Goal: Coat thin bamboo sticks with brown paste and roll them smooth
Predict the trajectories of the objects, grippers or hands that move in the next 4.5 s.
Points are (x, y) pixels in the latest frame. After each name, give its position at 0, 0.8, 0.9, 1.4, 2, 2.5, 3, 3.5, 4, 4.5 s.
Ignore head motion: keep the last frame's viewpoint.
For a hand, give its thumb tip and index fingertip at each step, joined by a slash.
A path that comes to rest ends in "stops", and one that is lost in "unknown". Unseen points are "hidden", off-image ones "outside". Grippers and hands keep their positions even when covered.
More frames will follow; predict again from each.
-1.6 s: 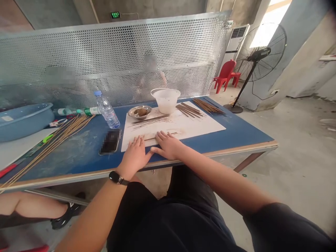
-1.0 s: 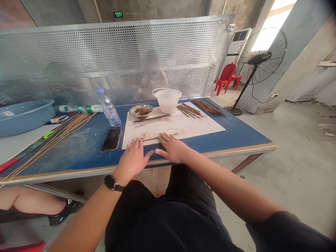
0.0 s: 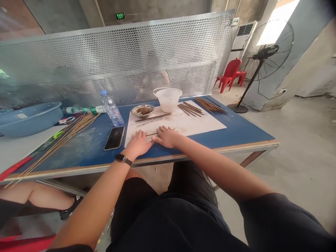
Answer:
paste-coated thin bamboo stick: (153, 134) (152, 134) (152, 136) (151, 134) (150, 136) (150, 137) (151, 137) (151, 134) (148, 136) (148, 140)
left hand: (154, 140)/(144, 131) (149, 143)/(139, 133) (148, 148)/(137, 136) (148, 142)/(136, 132) (145, 145)/(134, 133) (150, 154)/(140, 138) (148, 152)/(138, 138) (144, 143)/(135, 133) (127, 139)/(129, 139) (129, 140)/(129, 140)
right hand: (150, 138)/(157, 130) (151, 140)/(158, 129) (153, 144)/(158, 132) (148, 140)/(155, 129) (150, 140)/(156, 130) (150, 150)/(155, 135) (152, 149)/(156, 135) (149, 140)/(156, 130) (154, 142)/(157, 137) (157, 141)/(155, 138)

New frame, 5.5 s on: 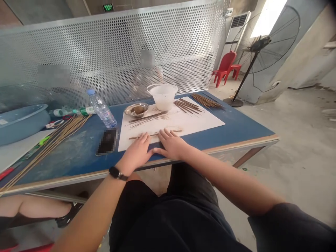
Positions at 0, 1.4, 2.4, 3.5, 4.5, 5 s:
paste-coated thin bamboo stick: (155, 134) (155, 136) (154, 135) (153, 133) (161, 127) (161, 128)
left hand: (156, 149)/(151, 136) (149, 149)/(140, 135) (142, 148)/(134, 135) (140, 144)/(133, 134) (162, 128)/(162, 131) (163, 128)/(163, 131)
right hand: (152, 150)/(158, 134) (161, 147)/(167, 132) (163, 145)/(168, 130) (171, 132)/(175, 123) (168, 124)/(169, 125) (170, 126)/(171, 129)

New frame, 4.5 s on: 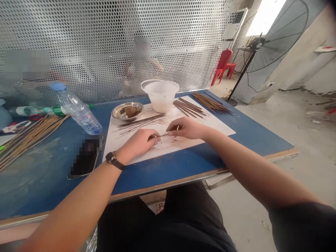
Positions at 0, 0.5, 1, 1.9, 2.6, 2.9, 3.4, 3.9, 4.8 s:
paste-coated thin bamboo stick: (159, 137) (159, 138) (152, 136) (147, 140) (153, 134) (156, 122) stops
left hand: (161, 138)/(160, 140) (162, 138)/(161, 141) (158, 137)/(157, 139) (154, 139)/(158, 138) (154, 138)/(155, 133) (140, 121)/(145, 128) (141, 130)/(137, 135) (140, 132)/(138, 134) (136, 135)/(134, 136)
right hand: (168, 134)/(168, 133) (171, 137)/(171, 139) (180, 123)/(180, 122) (134, 105)/(131, 106) (162, 126)/(170, 131) (174, 109)/(179, 116) (178, 105)/(185, 112) (179, 106)/(185, 113) (181, 106)/(185, 112)

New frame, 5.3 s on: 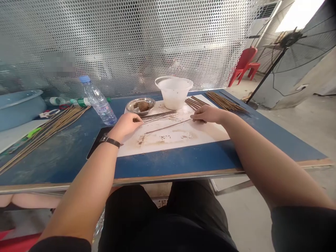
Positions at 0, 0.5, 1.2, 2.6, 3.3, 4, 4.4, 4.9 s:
paste-coated thin bamboo stick: (169, 126) (168, 128) (167, 130) (164, 135) (165, 134) (164, 136) (163, 141) (164, 137)
left hand: (144, 123)/(143, 125) (144, 105)/(141, 108) (147, 111)/(147, 108) (169, 143)/(166, 129) (165, 145)/(156, 131) (164, 149)/(156, 133) (165, 160)/(152, 140) (163, 153)/(151, 136)
right hand: (188, 117)/(196, 121) (187, 124)/(200, 125) (184, 121)/(183, 121) (160, 141)/(166, 128) (160, 144)/(169, 130) (158, 148)/(167, 132) (165, 169)/(170, 143) (163, 153)/(169, 134)

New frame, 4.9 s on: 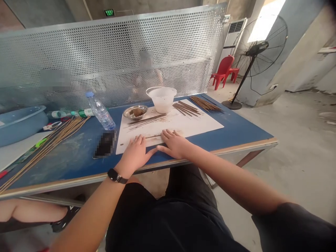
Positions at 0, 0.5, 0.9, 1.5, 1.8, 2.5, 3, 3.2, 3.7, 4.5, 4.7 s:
left hand: (156, 148)/(146, 136) (147, 146)/(144, 134) (146, 155)/(146, 141) (146, 154)/(146, 140) (143, 147)/(144, 134) (142, 148)/(140, 137) (146, 149)/(141, 135) (146, 153)/(141, 137) (147, 146)/(140, 133) (145, 148)/(142, 136) (146, 150)/(143, 139)
right hand: (155, 147)/(161, 134) (142, 145)/(150, 133) (140, 162)/(146, 141) (140, 164)/(144, 142) (135, 151)/(141, 135) (185, 133)/(184, 134) (183, 130)/(184, 131) (183, 131)/(185, 132) (184, 130)/(185, 132) (178, 133)/(178, 135) (180, 131)/(179, 133)

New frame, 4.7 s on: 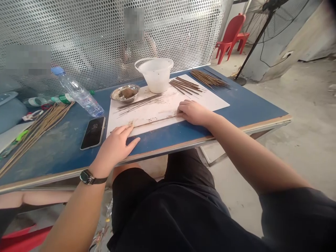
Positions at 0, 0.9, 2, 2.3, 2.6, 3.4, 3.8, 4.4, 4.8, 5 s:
paste-coated thin bamboo stick: (156, 121) (155, 118) (148, 123) (147, 123) (147, 127) (146, 121) (146, 122) (147, 125) (148, 127) (148, 122)
left hand: (139, 138)/(135, 125) (149, 115)/(140, 108) (187, 169)/(175, 162) (182, 164)/(177, 163) (183, 157)/(177, 160) (175, 143)/(178, 151) (175, 145)/(177, 149) (175, 146)/(177, 151) (178, 147)/(177, 154) (177, 148)/(178, 153)
right hand: (178, 114)/(177, 116) (145, 113)/(152, 101) (144, 113)/(151, 101) (146, 115)/(150, 101) (147, 118)/(151, 103) (143, 107)/(147, 96) (138, 114)/(148, 102) unknown

